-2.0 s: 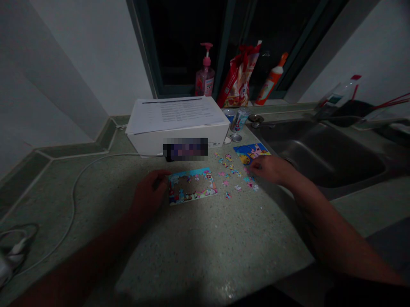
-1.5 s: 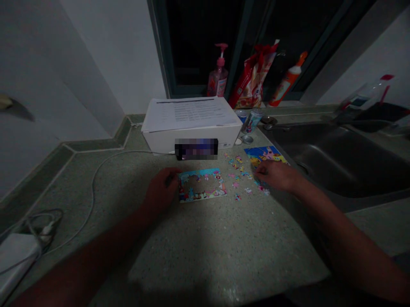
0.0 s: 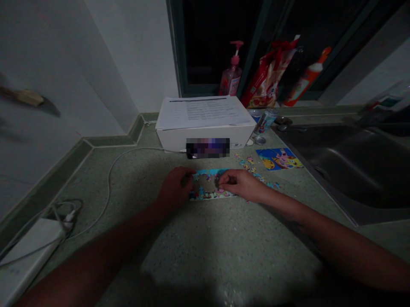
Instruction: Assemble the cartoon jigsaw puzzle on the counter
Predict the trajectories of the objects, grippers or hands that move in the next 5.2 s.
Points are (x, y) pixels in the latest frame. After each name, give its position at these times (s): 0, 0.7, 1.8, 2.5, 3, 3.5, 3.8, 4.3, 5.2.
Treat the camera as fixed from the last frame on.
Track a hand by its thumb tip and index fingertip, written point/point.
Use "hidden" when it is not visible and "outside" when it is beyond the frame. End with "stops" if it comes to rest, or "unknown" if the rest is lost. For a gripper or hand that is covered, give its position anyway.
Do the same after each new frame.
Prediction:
right hand: (219, 188)/(220, 188) (220, 187)/(219, 186) (227, 176)/(225, 178) (262, 161)/(259, 164) (257, 167)/(254, 169) (271, 163)/(270, 169) (278, 159)/(277, 164) (273, 160)/(274, 166) (273, 190)/(278, 193)

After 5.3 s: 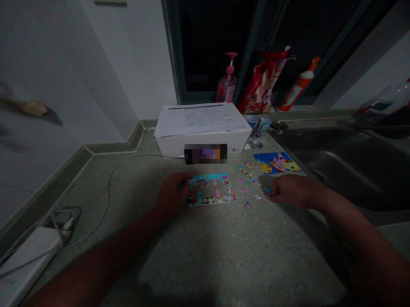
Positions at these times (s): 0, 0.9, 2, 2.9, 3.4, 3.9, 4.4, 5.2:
pink puzzle piece with dark patch: (271, 194) (271, 192) (259, 179) (244, 183) (219, 203) (214, 210) stops
left hand: (185, 183)/(191, 179) (186, 184)/(191, 180) (185, 183)/(191, 180) (186, 184)/(191, 180) (205, 207)/(211, 206) (208, 216)/(218, 213) (211, 212)/(211, 210) (209, 208)/(208, 207)
right hand: (271, 194)/(276, 196) (269, 194)/(275, 196) (259, 183)/(255, 180) (245, 186)/(245, 188) (222, 205)/(220, 207) (215, 215)/(217, 213) (216, 211)/(215, 205) (217, 209)/(214, 204)

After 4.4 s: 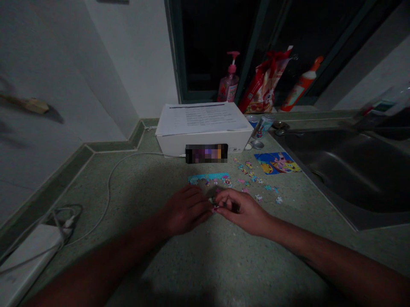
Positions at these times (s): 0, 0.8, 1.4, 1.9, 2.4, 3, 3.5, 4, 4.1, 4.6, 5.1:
pink puzzle piece with dark patch: (215, 207) (215, 206) (213, 205) (213, 204) (213, 204) (212, 202) (211, 202) (217, 185) stops
left hand: (212, 211)/(212, 209) (210, 207)/(209, 206) (208, 205)/(209, 204) (208, 204)/(209, 203) (207, 203)/(208, 203) (207, 202)/(207, 202) (207, 202)/(208, 202) (203, 197)/(207, 195) stops
right hand: (217, 210)/(216, 205) (218, 208)/(215, 203) (220, 204)/(216, 201) (220, 203)/(216, 200) (221, 203)/(218, 203) (217, 205)/(214, 199) (216, 204)/(213, 199) (223, 186)/(219, 182) stops

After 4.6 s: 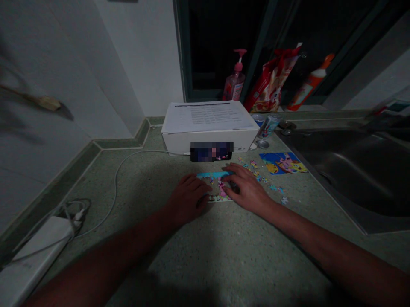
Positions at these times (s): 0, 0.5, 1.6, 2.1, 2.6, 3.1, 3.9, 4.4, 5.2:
left hand: (206, 194)/(212, 193) (206, 194)/(212, 193) (199, 184)/(202, 185) stops
right hand: (226, 186)/(222, 182) (225, 186)/(222, 182) (267, 159)/(263, 154) (263, 165)/(257, 164) (254, 180)/(248, 182) (254, 188)/(249, 191) (257, 180)/(251, 182) (249, 180)/(247, 181) (247, 183)/(239, 179)

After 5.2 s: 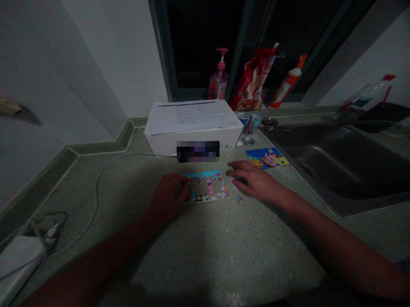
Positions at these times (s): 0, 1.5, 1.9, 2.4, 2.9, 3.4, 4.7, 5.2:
pink puzzle piece: (232, 178) (225, 179) (218, 182) (215, 183) stops
right hand: (235, 180)/(227, 177) (228, 183)/(224, 178) (219, 185)/(215, 182) (218, 186)/(213, 181) (215, 187)/(213, 181) (215, 184)/(213, 184) (244, 163)/(237, 161) (246, 163)/(241, 163)

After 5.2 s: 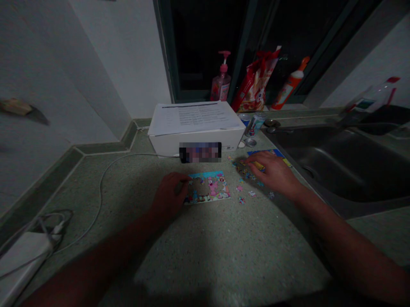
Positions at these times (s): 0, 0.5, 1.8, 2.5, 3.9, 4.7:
yellowish puzzle piece: (231, 159) (231, 159) (231, 159) (230, 159) (228, 167) (228, 167)
right hand: (248, 164)/(242, 164) (256, 162)/(253, 163) (246, 167)/(238, 164) (237, 166)/(229, 161) (244, 164)/(236, 160) (252, 161)/(244, 157)

